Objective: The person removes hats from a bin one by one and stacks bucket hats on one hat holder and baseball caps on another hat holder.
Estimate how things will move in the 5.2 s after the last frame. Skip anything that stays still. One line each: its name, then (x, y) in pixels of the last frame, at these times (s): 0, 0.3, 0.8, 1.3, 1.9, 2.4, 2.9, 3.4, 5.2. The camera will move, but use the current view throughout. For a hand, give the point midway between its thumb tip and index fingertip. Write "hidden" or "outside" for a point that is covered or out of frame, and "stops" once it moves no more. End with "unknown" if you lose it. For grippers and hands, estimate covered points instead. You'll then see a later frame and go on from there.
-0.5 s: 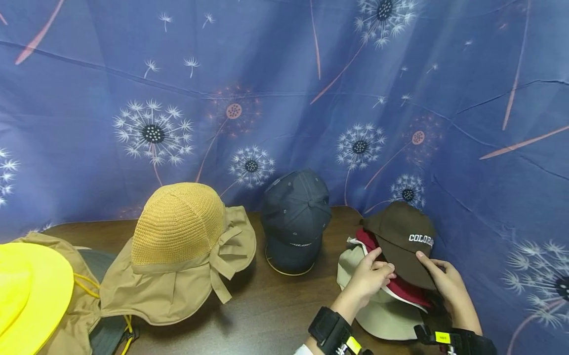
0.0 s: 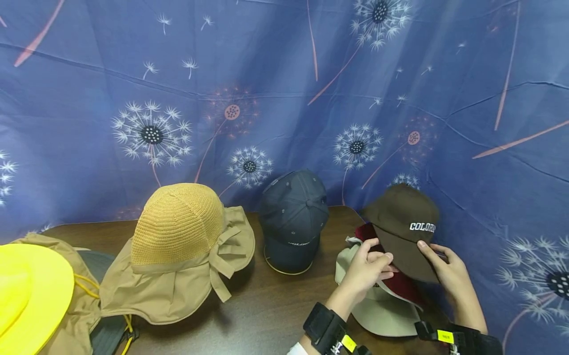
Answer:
brown Colorado baseball cap: (405, 226) (394, 223) (376, 231) (358, 214) (354, 211) (356, 201) (357, 215) (371, 219) (312, 209)
left hand: (396, 250) (397, 251) (381, 268) (381, 260) (393, 267) (355, 264) (304, 233) (329, 254) (236, 202)
right hand: (435, 247) (428, 243) (415, 245) (427, 237) (430, 229) (429, 214) (416, 217) (416, 211) (380, 246)

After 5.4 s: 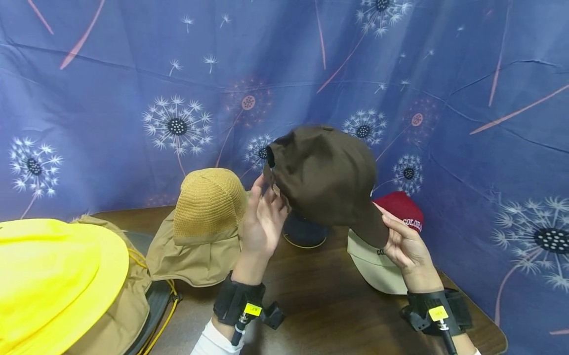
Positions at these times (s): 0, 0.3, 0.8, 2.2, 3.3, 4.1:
brown Colorado baseball cap: (327, 177) (332, 168) (327, 178) (315, 188) (314, 194) (316, 195)
left hand: (270, 178) (327, 202) (334, 216) (292, 198) (292, 204) (287, 165)

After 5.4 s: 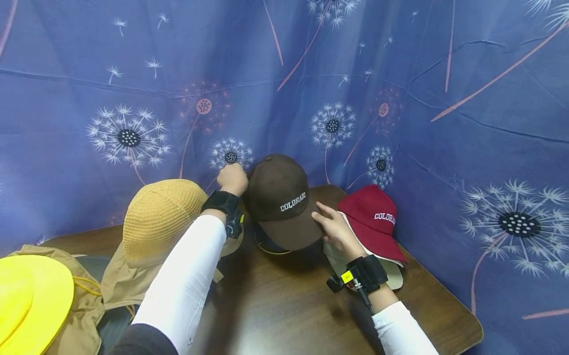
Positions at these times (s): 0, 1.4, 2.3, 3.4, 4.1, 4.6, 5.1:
red Colorado baseball cap: (373, 219) (372, 209) (371, 217) (374, 210) (381, 199) (372, 192) (352, 186)
left hand: (243, 175) (334, 247) (367, 226) (362, 229) (369, 222) stops
right hand: (320, 209) (363, 229) (398, 239) (403, 234) (416, 221) (409, 212) (420, 211)

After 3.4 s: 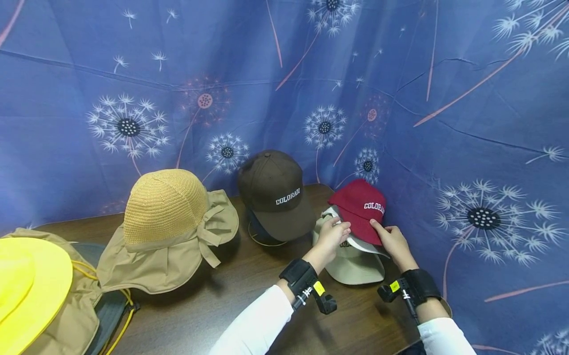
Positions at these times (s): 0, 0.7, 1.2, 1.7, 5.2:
red Colorado baseball cap: (361, 207) (368, 196) (360, 189) (343, 183) (347, 211)
left hand: (352, 222) (358, 216) (360, 217) (358, 215) (309, 240)
right hand: (387, 228) (398, 216) (393, 207) (403, 206) (366, 254)

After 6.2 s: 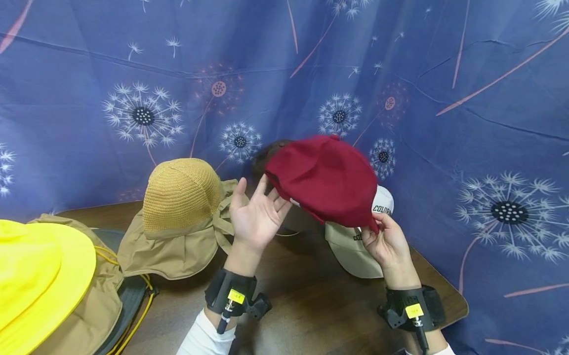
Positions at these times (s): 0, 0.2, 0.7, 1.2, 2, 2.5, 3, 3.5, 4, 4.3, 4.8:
red Colorado baseball cap: (325, 181) (317, 181) (313, 163) (308, 171) (295, 191) (296, 191) (299, 132) (288, 161) (290, 175) stops
left hand: (264, 170) (259, 170) (300, 194) (295, 191) (253, 176) (255, 174) (260, 140) (261, 171) (266, 185) stops
right hand: (375, 211) (373, 211) (359, 205) (349, 211) (340, 219) (340, 218) (348, 149) (329, 166) (327, 183) stops

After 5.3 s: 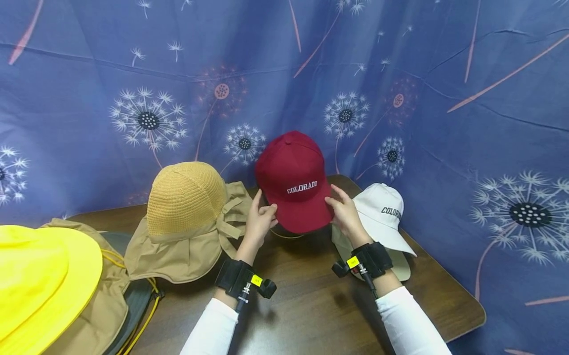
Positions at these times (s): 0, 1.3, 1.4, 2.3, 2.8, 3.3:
left hand: (272, 196) (284, 190) (284, 191) (282, 200) (288, 203) unknown

